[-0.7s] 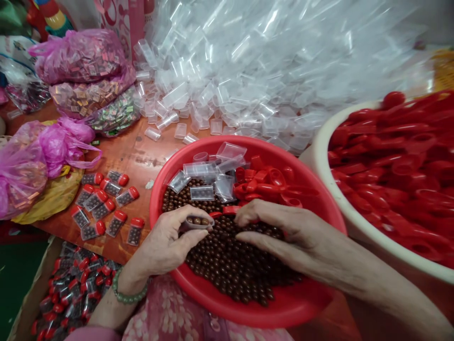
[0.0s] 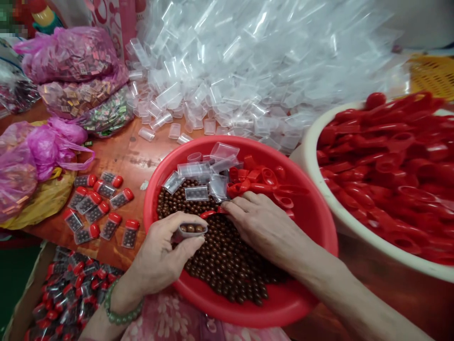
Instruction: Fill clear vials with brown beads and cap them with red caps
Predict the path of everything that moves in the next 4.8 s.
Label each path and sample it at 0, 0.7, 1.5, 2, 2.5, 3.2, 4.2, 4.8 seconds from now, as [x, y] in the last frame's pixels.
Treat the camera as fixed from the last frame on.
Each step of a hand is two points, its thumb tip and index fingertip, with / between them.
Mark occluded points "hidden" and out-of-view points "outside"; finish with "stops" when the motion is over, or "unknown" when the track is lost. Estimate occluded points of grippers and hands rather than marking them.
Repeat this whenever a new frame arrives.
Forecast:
red cap: [213, 212] [229, 242] [205, 228] [213, 215] [190, 225] [188, 223] [191, 217] [187, 217]
left hand: [204, 239]/[210, 233] [216, 232]/[212, 220] [214, 230]/[212, 220] [231, 245]/[211, 239] [224, 250]/[208, 252] [219, 240]/[201, 248] [185, 200]/[201, 224] [179, 205]/[186, 220]
right hand: [232, 214]/[227, 218] [245, 239]/[239, 234] [219, 236]/[202, 228] [213, 221]/[203, 218] [193, 230]/[186, 228] [188, 245]/[183, 224] [184, 235]/[179, 205] [183, 232]/[175, 212]

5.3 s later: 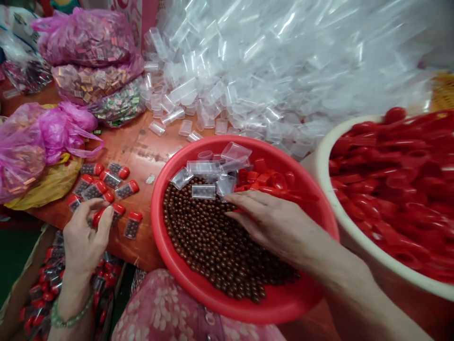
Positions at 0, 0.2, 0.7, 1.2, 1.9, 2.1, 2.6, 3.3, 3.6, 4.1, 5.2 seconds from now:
red cap: [98, 219] [110, 209] stops
clear plastic vial: [204, 191] [201, 191] hidden hidden [211, 239] [209, 241] [207, 221] [193, 210] [195, 212] [201, 218] [203, 219]
red cap: hidden hidden hidden hidden hidden hidden [247, 206] [227, 220] [225, 214] [233, 204] [224, 208]
left hand: [112, 209]/[107, 202] [131, 211]/[120, 195] [194, 231]/[197, 219] [207, 254]/[202, 238] [207, 238]/[223, 230] [211, 240]/[222, 233] [217, 231]/[221, 223] [206, 213]/[203, 208] [212, 217]/[207, 213] [219, 228]/[216, 225] [218, 231]/[219, 227]
right hand: [232, 208]/[223, 201] [214, 196]/[202, 190] [201, 216]/[201, 214] [208, 246]/[210, 242] [213, 226]/[214, 244] [235, 226]/[230, 223] [250, 207]/[246, 195] [241, 228]/[228, 227] [232, 220]/[231, 212] [231, 213]/[229, 202] [228, 214]/[213, 200]

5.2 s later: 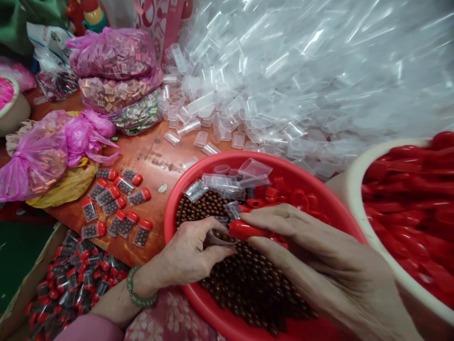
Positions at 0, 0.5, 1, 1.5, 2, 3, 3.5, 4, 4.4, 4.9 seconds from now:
clear plastic vial: [220, 238] [216, 238] [216, 235] [215, 248] [211, 274] [113, 206] stops
red cap: [245, 230] [224, 229] [221, 224] [217, 229] [211, 260] [125, 205] stops
clear plastic vial: [196, 190] [196, 190] [196, 190] [196, 190] [196, 190] [222, 225] [229, 240] [236, 255] [242, 266] [221, 250]
left hand: [236, 252]/[236, 248] [243, 255]/[247, 248] [256, 263]/[235, 253] [217, 213]/[236, 250] [196, 247]/[219, 254] [176, 222]/[185, 220] [196, 222]/[200, 222] [234, 292]/[229, 274] [229, 275]/[232, 267] [223, 257]/[227, 256]
right hand: [250, 237]/[236, 222] [229, 239]/[223, 226] [211, 246]/[217, 214] [210, 246]/[215, 224] [218, 267]/[208, 245] [211, 234]/[210, 220] [220, 262]/[218, 260] [226, 270]/[226, 269] [219, 255]/[227, 266] [247, 252]/[245, 252]

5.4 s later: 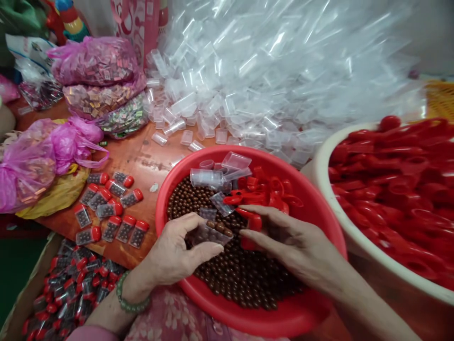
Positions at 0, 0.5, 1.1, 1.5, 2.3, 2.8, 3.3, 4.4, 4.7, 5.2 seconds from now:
clear plastic vial: [214, 233] [212, 234] [214, 232] [217, 236] [203, 230] [197, 221] [203, 226] [206, 228] [204, 226] [200, 225]
red cap: [250, 227] [235, 216] [216, 215] [211, 214] [219, 219] [228, 208] [209, 216] [211, 218] [207, 215] [202, 213]
left hand: [223, 245]/[219, 238] [223, 244]/[224, 226] [230, 245]/[224, 239] [230, 247]/[228, 241] [213, 238]/[216, 231] [211, 228]/[210, 219] [211, 237]/[209, 233] [221, 238]/[218, 231] [229, 238]/[218, 229] [223, 234]/[216, 229]
right hand: [242, 227]/[236, 208] [247, 208]/[241, 203] [225, 216]/[219, 208] [216, 218]/[209, 209] [226, 225]/[218, 213] [232, 215]/[231, 200] [215, 224]/[211, 214] [196, 246]/[198, 209] [199, 239]/[198, 205] [198, 240]/[191, 204]

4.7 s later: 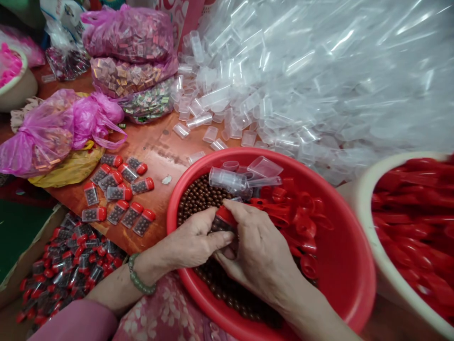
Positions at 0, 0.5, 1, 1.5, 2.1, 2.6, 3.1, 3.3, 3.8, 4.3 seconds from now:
clear plastic vial: [222, 225] [219, 222] [222, 224] [218, 227] [220, 236] [216, 239] [113, 196] [101, 204] stops
red cap: [226, 215] [223, 211] [231, 213] [229, 217] [227, 219] [217, 224] [133, 211] [110, 208] stops
clear plastic vial: hidden hidden hidden hidden hidden hidden [220, 222] [215, 221] [202, 234] [205, 232]
left hand: [253, 243]/[238, 232] [252, 238]/[236, 231] [242, 237]/[233, 238] [241, 240]/[234, 237] [210, 192]/[250, 237] [207, 200]/[232, 230] [120, 199]/[118, 188] [164, 222]/[164, 204] [187, 234]/[208, 223] [190, 234]/[212, 225]
right hand: [213, 237]/[221, 202] [212, 239]/[215, 200] [239, 223]/[227, 210] [232, 235]/[225, 211] [213, 238]/[222, 211] [208, 241]/[205, 212] [228, 230]/[220, 215] [222, 227]/[219, 219] [203, 236]/[200, 235] [219, 241]/[206, 235]

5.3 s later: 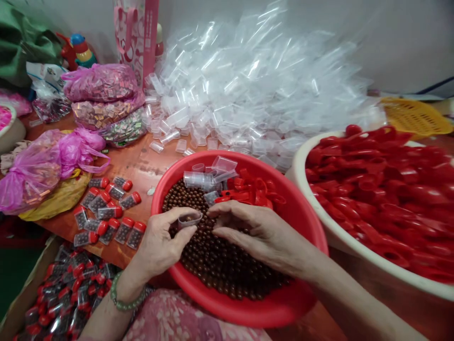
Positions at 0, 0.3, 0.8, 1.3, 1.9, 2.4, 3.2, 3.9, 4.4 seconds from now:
clear plastic vial: [189, 221] [182, 218] [190, 221] [200, 226] [204, 244] [202, 227] [193, 218] [193, 218] [203, 230]
red cap: hidden hidden hidden hidden [239, 210] [222, 200] [226, 213] [208, 218] [209, 214]
left hand: [195, 228]/[201, 217] [189, 223]/[193, 210] [196, 229]/[202, 222] [207, 237]/[214, 221] [210, 244]/[218, 240] [209, 233]/[212, 229] [211, 221]/[209, 220] [208, 221]/[208, 219] [217, 236]/[218, 236]
right hand: [214, 229]/[204, 222] [193, 241]/[181, 227] [208, 192]/[209, 202] [205, 192]/[205, 197] [237, 206]/[232, 211] [227, 200]/[226, 204] [238, 207]/[239, 202] [216, 225]/[199, 199] [212, 222]/[204, 213]

